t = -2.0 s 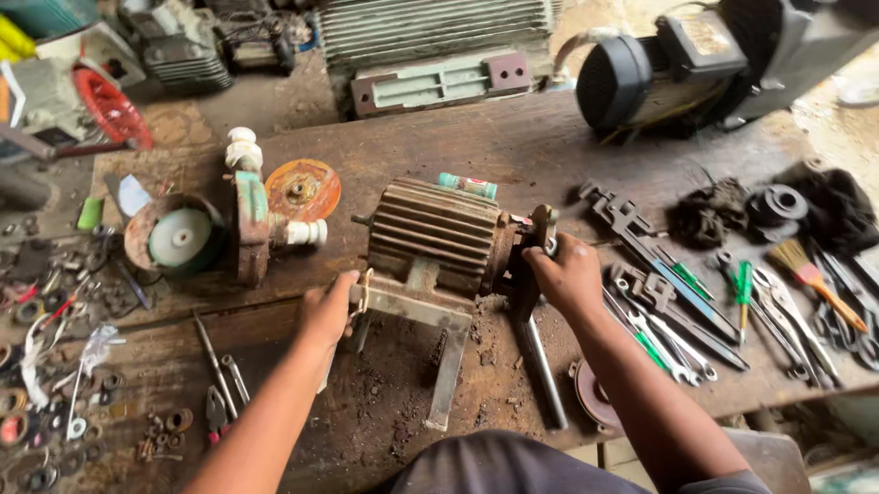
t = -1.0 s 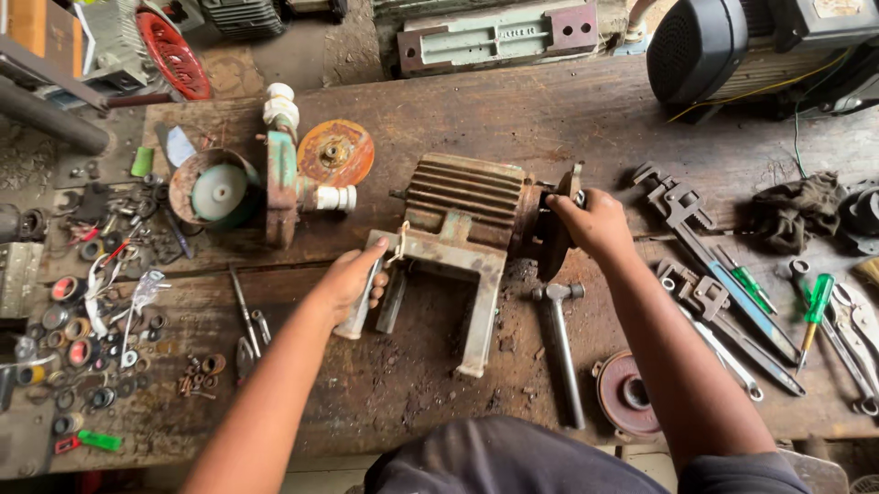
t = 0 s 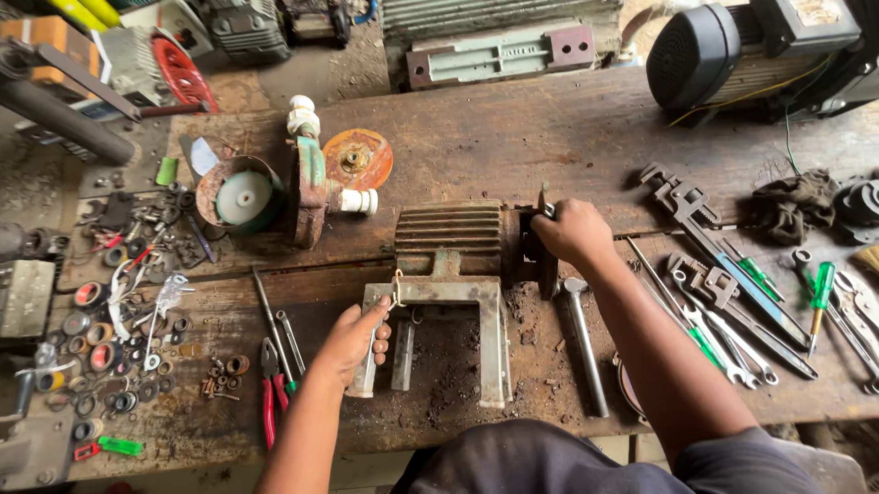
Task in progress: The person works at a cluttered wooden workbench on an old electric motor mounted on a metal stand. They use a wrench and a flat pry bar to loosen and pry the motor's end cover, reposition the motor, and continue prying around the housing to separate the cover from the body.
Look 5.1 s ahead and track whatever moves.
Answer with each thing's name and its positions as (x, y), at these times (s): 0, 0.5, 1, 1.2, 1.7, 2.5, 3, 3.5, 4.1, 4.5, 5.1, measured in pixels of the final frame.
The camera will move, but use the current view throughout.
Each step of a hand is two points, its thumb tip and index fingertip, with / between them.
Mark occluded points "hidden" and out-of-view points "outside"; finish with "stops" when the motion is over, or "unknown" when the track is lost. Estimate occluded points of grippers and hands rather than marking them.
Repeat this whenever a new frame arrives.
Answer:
rusty ribbed electric motor on metal stand: (450, 252) (454, 267) (454, 293) (447, 291) (432, 300) (426, 291) (427, 293) (430, 302) stops
flat steel chisel pry bar: hidden (664, 319) (664, 319) (664, 319) (664, 319) (654, 308) (677, 324) (573, 430) (543, 418) (529, 402) (520, 401)
left hand: (392, 287)/(389, 309) (377, 282)/(379, 292) (363, 290)/(365, 294) (361, 306)/(359, 311) (362, 353)/(341, 371) (376, 335)/(343, 360) (378, 346)/(336, 320) (438, 390)/(451, 297) (428, 391)/(457, 299) stops
right hand: (527, 213)/(552, 221) (547, 267)/(564, 270) (546, 338)/(561, 342) (546, 316)/(563, 316) (520, 267)/(544, 269) (654, 318)/(666, 298) (673, 329)/(693, 297) (556, 432)/(565, 402) (519, 382)/(536, 367) (513, 373)/(530, 361) (509, 377)/(527, 360)

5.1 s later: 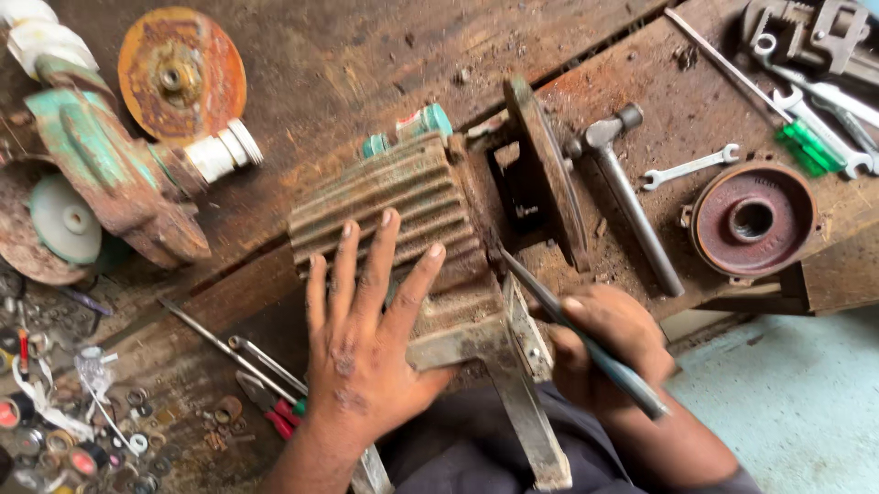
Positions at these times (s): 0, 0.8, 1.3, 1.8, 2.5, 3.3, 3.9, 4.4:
rusty ribbed electric motor on metal stand: (405, 240) (405, 234) (401, 236) (401, 236) (400, 236) (392, 248) (371, 246) (365, 241)
flat steel chisel pry bar: (584, 335) (580, 325) (592, 335) (586, 324) (626, 347) (548, 345) (537, 371) (496, 353)
left hand: (455, 372)/(439, 248) (457, 364)/(438, 242) (456, 364)/(438, 244) (458, 364)/(438, 245) (449, 365)/(434, 246) (425, 364)/(411, 256) (384, 360)/(360, 245) (377, 355)/(351, 240)
right hand: (568, 341)/(587, 302) (563, 339)/(588, 306) (577, 349)/(594, 314) (569, 331)/(591, 302) (608, 357)/(616, 321) (518, 351)/(542, 327) (521, 361)/(529, 338) (493, 364)/(505, 345)

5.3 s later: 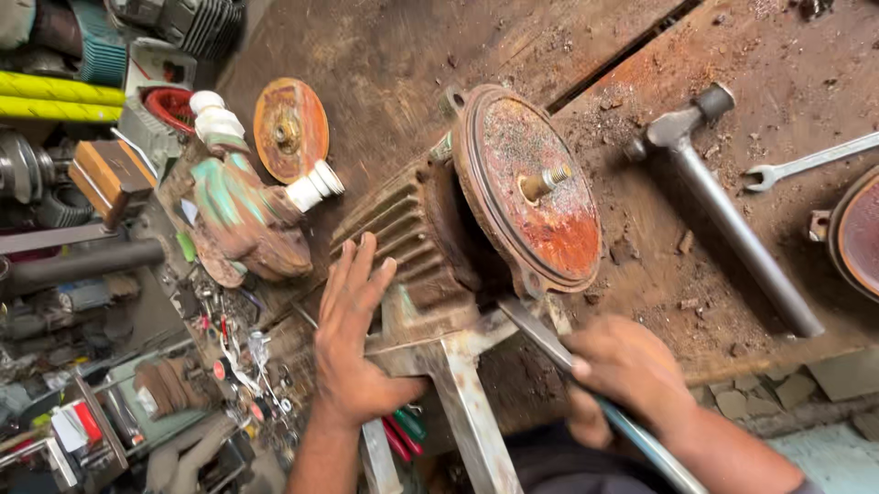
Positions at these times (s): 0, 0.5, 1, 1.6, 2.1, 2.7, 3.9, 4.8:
rusty ribbed electric motor on metal stand: (419, 258) (420, 259) (419, 253) (419, 257) (417, 262) (417, 256) (419, 250) (440, 262)
flat steel chisel pry bar: (600, 398) (568, 370) (591, 403) (590, 399) (558, 392) (543, 383) (653, 352) (670, 340)
left hand: (428, 369)/(389, 260) (427, 364)/(391, 260) (423, 366)/(390, 260) (419, 367)/(388, 257) (425, 370)/(385, 261) (424, 367)/(387, 259) (451, 363)/(410, 249) (493, 417)/(445, 280)
right hand: (555, 362)/(555, 345) (543, 359)/(543, 330) (541, 370)/(542, 336) (553, 378)/(556, 346) (519, 368)/(525, 335) (513, 369)/(511, 333) (620, 353)/(616, 307) (577, 299)/(614, 279)

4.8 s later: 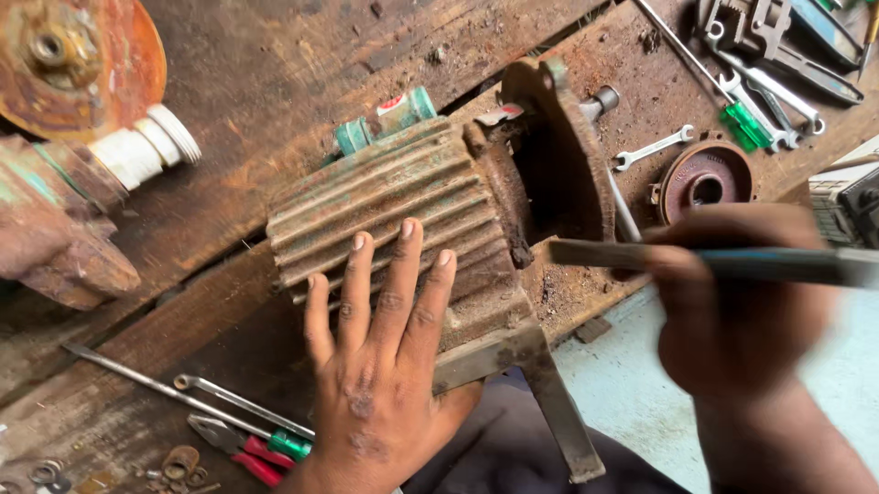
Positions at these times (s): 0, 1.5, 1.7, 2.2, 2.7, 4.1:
flat steel chisel pry bar: (714, 262) (633, 219) (613, 205) (634, 195) (616, 228) (671, 320)
left hand: (483, 390)/(441, 256) (484, 372)/(442, 247) (479, 374)/(441, 247) (476, 375)/(442, 245) (473, 367)/(444, 240) (468, 369)/(432, 243)
right hand: (621, 248)/(636, 228) (572, 231)/(595, 213) (565, 222)/(584, 209) (553, 209)/(565, 201) (574, 234)/(582, 217) (582, 289)/(599, 268)

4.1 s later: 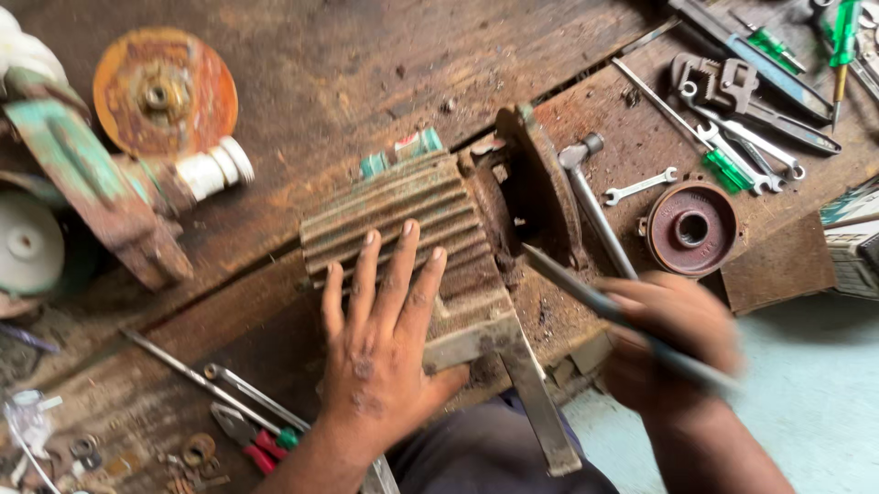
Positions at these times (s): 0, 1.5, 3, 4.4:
flat steel chisel pry bar: (632, 322) (624, 308) (577, 285) (586, 252)
left hand: (462, 373)/(432, 253) (465, 367)/(436, 247) (472, 360)/(442, 244) (459, 348)/(431, 243)
right hand: (556, 295)/(571, 278) (580, 289)/(587, 265) (559, 279)/(564, 254) (555, 249)/(553, 237)

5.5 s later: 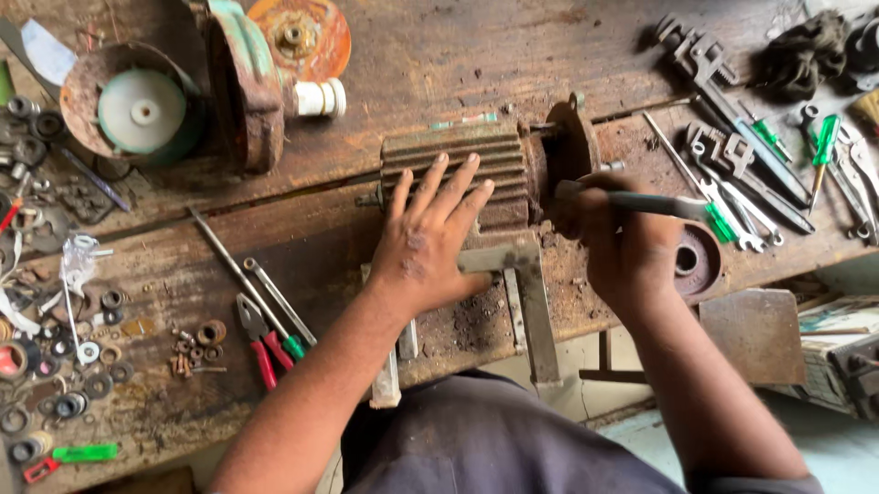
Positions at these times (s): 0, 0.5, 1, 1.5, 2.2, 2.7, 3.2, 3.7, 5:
flat steel chisel pry bar: (635, 203) (625, 292) (564, 316) (556, 290) (570, 300) (571, 306) (590, 298) (614, 295) (584, 275)
left hand: (483, 282)/(484, 184) (479, 286)/(477, 187) (462, 293)/(470, 193) (473, 288)/(469, 190) (473, 288)/(476, 185) unknown
right hand: (570, 193)/(565, 193) (595, 279)/(597, 261) (526, 290)/(543, 274) (530, 284)/(549, 263) (540, 277)/(551, 258) (539, 269)/(541, 246) (566, 291)/(570, 268) (608, 304)/(621, 277) (579, 281)/(586, 262)

